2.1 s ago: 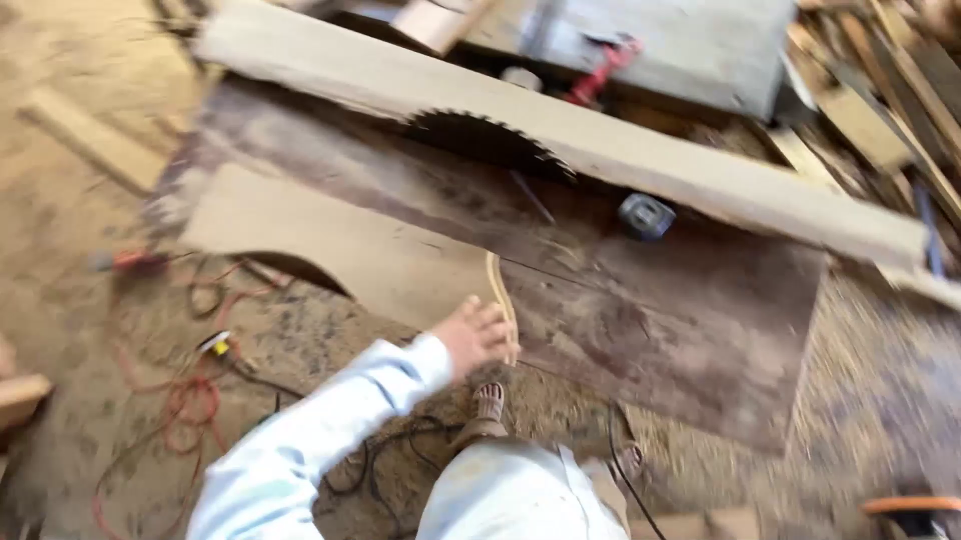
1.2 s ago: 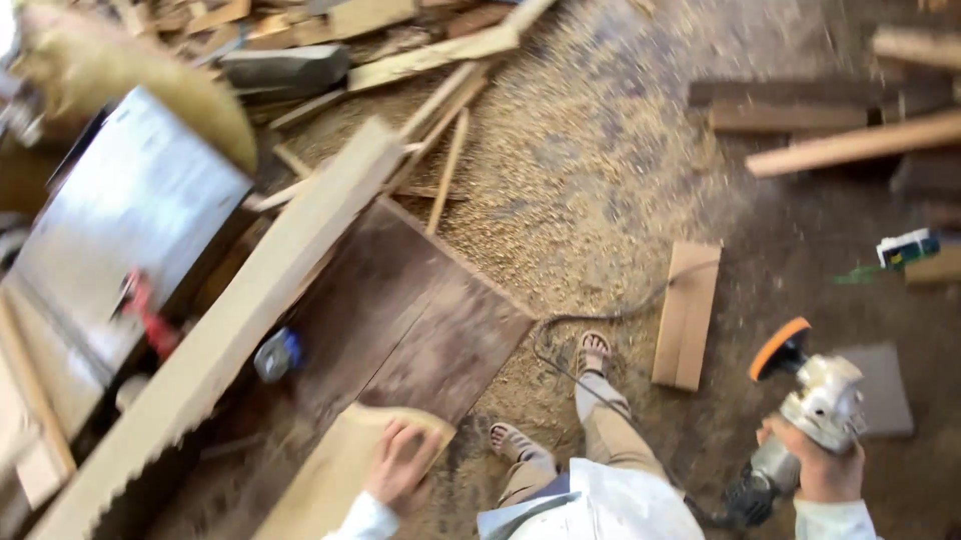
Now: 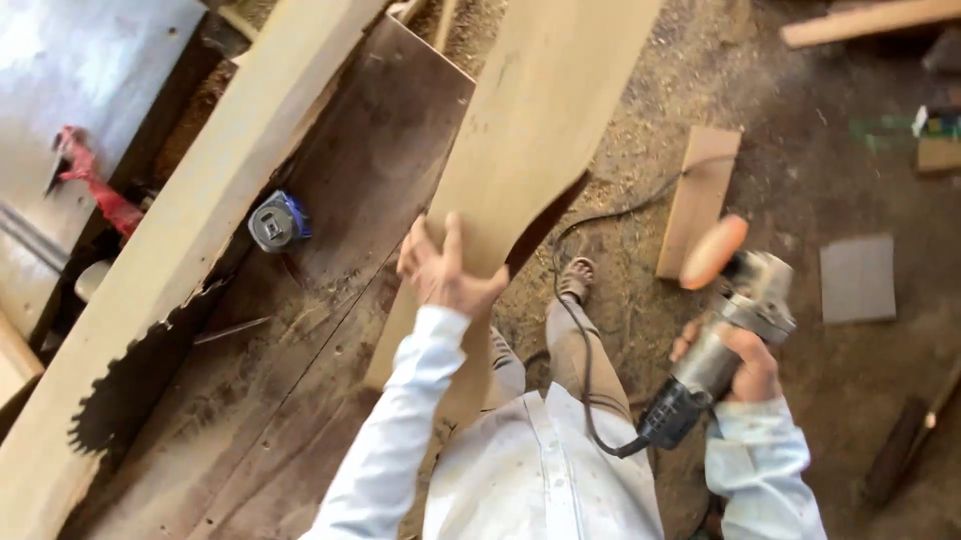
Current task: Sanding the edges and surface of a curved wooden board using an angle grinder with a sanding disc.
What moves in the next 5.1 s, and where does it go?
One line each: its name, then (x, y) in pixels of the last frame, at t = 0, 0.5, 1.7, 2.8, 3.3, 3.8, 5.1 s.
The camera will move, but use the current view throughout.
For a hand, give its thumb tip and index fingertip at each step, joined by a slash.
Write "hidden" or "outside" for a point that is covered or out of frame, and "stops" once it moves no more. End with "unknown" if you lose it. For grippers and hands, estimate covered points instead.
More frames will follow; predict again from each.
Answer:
curved wooden board: (503, 172) (497, 193) (489, 204) (495, 204) (496, 204) (489, 195) (487, 192)
angle grinder with orange sanding disc: (718, 348) (644, 417) (560, 464) (552, 466) (566, 452) (552, 475) (578, 447)
left hand: (507, 270)/(456, 216) (496, 255)/(466, 220) (485, 249)/(462, 219) (488, 244)/(463, 214) stops
right hand: (724, 329)/(699, 323) (627, 394)/(621, 383) (559, 437)/(545, 444) (546, 442)/(538, 442) (559, 431)/(555, 422) (544, 452)/(539, 444) (570, 425)/(561, 412)

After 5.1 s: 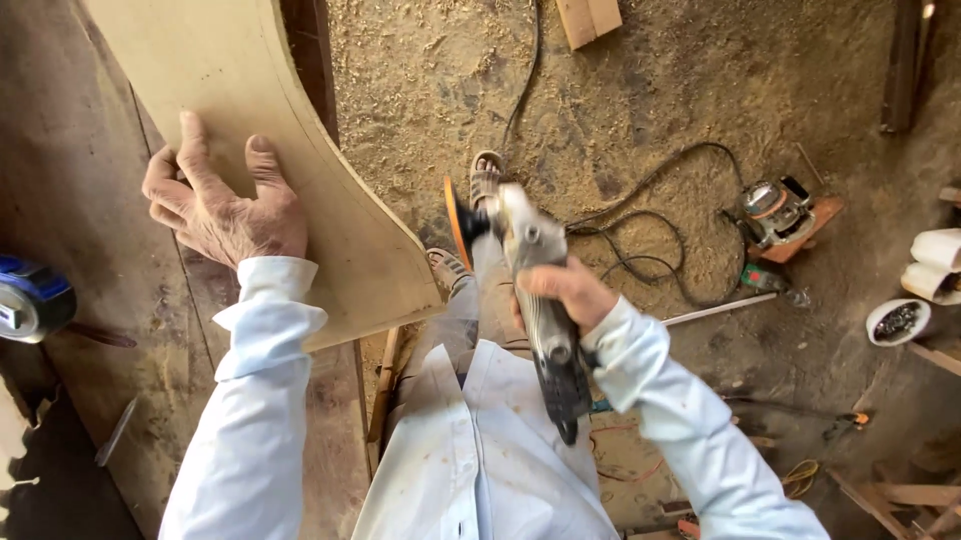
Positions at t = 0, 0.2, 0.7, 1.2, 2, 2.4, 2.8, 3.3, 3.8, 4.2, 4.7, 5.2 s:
curved wooden board: (218, 67) (218, 64) (226, 79) (220, 70) (220, 70) (225, 76) (221, 80) (220, 83) (282, 127) (285, 133) (276, 138) (279, 149)
angle grinder with orange sanding disc: (545, 303) (534, 338) (524, 348) (539, 314) (533, 257) (528, 246) (528, 252) (562, 289) (559, 300) (505, 280) (521, 320) (540, 338)
left hand: (258, 138)/(193, 116) (258, 139)/(195, 117) (262, 136)/(192, 114) (265, 135)/(199, 113) (264, 131)/(197, 110) (268, 132)/(197, 112) (266, 132)/(195, 111) (266, 145)/(197, 121) (343, 269)/(276, 249) (342, 262)/(278, 247) stops
right hand: (519, 288)/(509, 276) (509, 324)/(506, 319) (502, 334)/(497, 329) (514, 303)/(512, 303) (506, 254)/(498, 245) (499, 248)/(490, 232) (497, 256)/(469, 187) (537, 292)/(517, 260) (537, 300)/(522, 282) (477, 272)/(476, 264) (494, 322)/(494, 318) (517, 344)/(519, 346)

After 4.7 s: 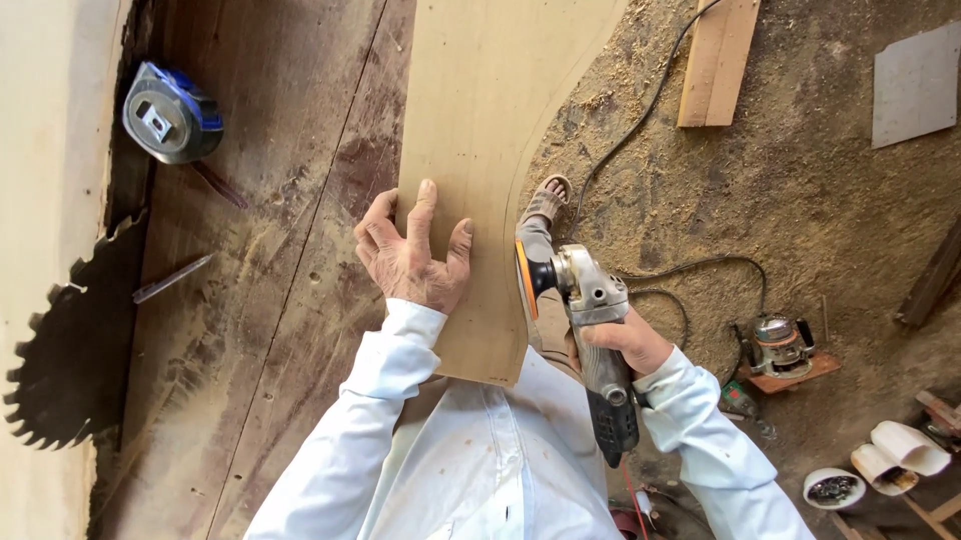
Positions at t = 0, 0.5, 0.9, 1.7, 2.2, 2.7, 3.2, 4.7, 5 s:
curved wooden board: (483, 93) (482, 104) (483, 101) (479, 111) (481, 113) (479, 109) (477, 113) (532, 15) (529, 16)
angle grinder with orange sanding disc: (601, 345) (604, 367) (605, 368) (600, 381) (603, 375) (596, 355) (605, 390) (620, 222) (615, 248)
left hand: (468, 221)/(431, 186) (468, 221)/(431, 188) (468, 222)/(431, 187) (466, 221)/(429, 186) (468, 221)/(430, 186) (467, 220)/(430, 185) (466, 220)/(429, 187) (497, 148)/(463, 109) (498, 148)/(463, 108)
right hand: (577, 336)/(574, 333) (582, 363)/(578, 366) (585, 362)/(578, 360) (578, 374)/(571, 374) (585, 364)/(577, 361) (577, 349)/(573, 348) (581, 386)/(578, 384) (621, 190)/(594, 205) (609, 222)/(592, 219)

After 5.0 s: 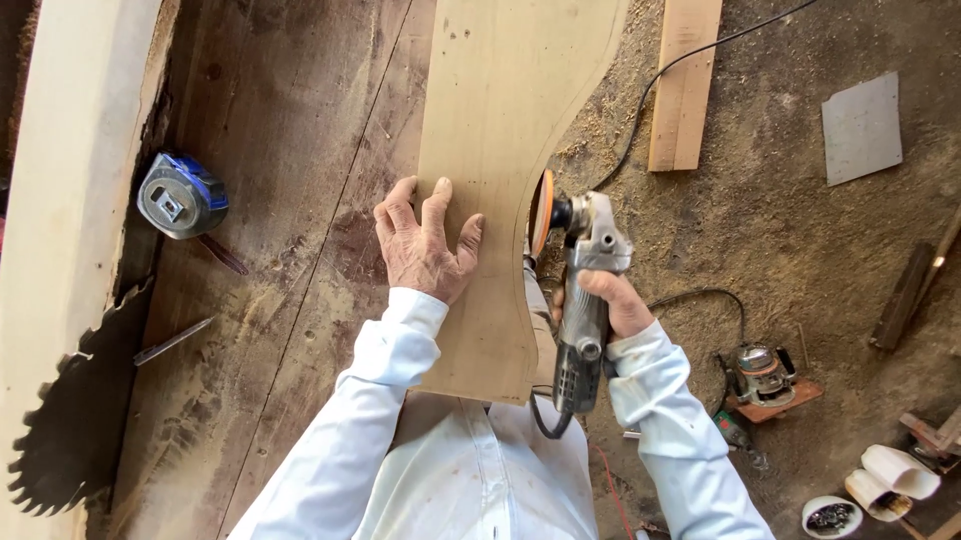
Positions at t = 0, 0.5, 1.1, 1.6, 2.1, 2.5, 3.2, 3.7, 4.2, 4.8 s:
curved wooden board: (500, 108) (497, 121) (499, 125) (496, 129) (494, 126) (495, 127) (495, 125) (497, 119) (495, 124) (501, 119)
angle grinder with orange sanding disc: (587, 300) (592, 335) (603, 369) (623, 401) (603, 372) (603, 366) (607, 372) (603, 307) (591, 279) (611, 350)
right hand: (580, 277)/(566, 273) (576, 327)/(568, 307) (585, 361)/(578, 366) (597, 403)/(591, 395) (582, 367)/(578, 363) (579, 363)/(576, 365) (580, 366)/(579, 364) (589, 286)/(578, 277) (579, 262)/(573, 237) (593, 339)/(591, 337)

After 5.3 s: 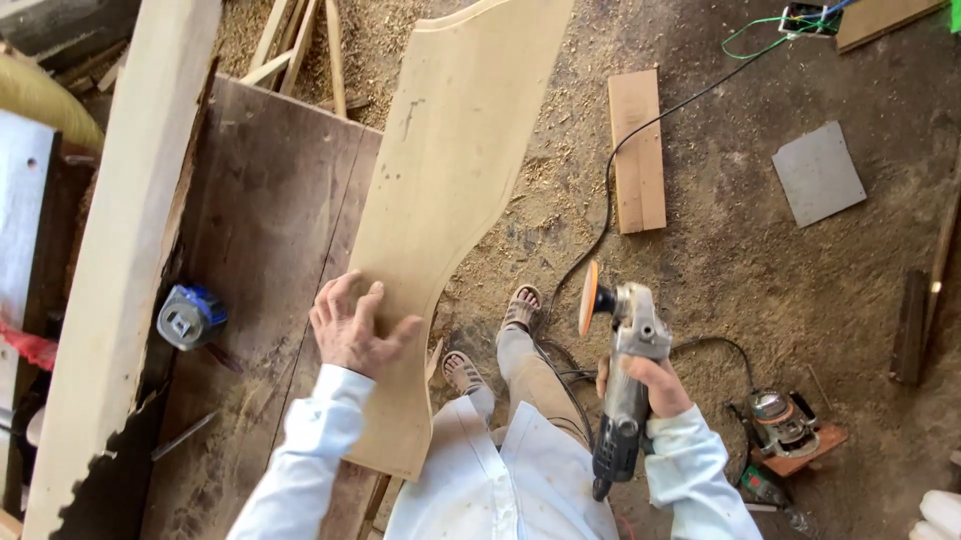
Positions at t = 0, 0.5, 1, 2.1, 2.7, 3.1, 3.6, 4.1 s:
curved wooden board: (428, 218) (437, 224) (444, 216) (457, 213) (452, 211) (450, 211) (446, 204) (442, 216)
angle grinder with orange sanding disc: (628, 378) (554, 325) (532, 317) (558, 272) (549, 314) (552, 294) (568, 227) (586, 160)
left hand: (424, 321)/(381, 286) (441, 292)/(404, 254) (445, 283)/(391, 243) stops
right hand: (618, 364)/(610, 339) (559, 289)/(543, 299) (535, 284)/(513, 301) (555, 244)/(537, 264) (548, 286)/(525, 307) (552, 264)/(532, 283) (566, 200)/(551, 214) (584, 131)/(573, 140)

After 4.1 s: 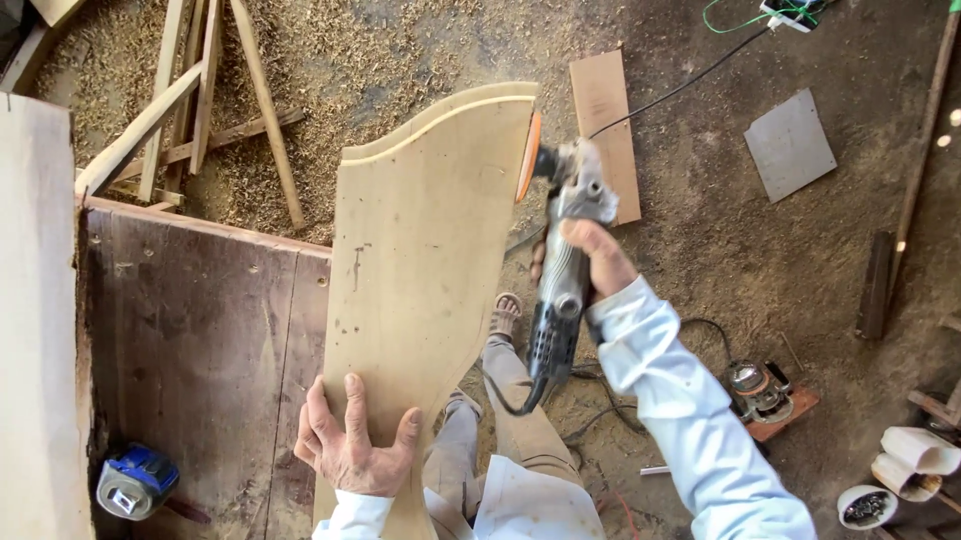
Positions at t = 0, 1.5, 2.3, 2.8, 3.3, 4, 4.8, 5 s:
angle grinder with orange sanding disc: (566, 262) (538, 368) (576, 224) (563, 290) (522, 437) (499, 436) (497, 457) (496, 457)
left hand: (417, 411)/(355, 380) (415, 410)/(355, 378) (415, 410)/(354, 379) (418, 410)/(358, 379) (402, 405)/(356, 378) stops
right hand: (562, 235)/(548, 232) (530, 338)/(516, 345) (566, 199)/(550, 195) (553, 271)/(539, 264) (520, 405)/(506, 413) (500, 402)/(485, 414) (504, 402)/(478, 418) (508, 405)/(481, 422)

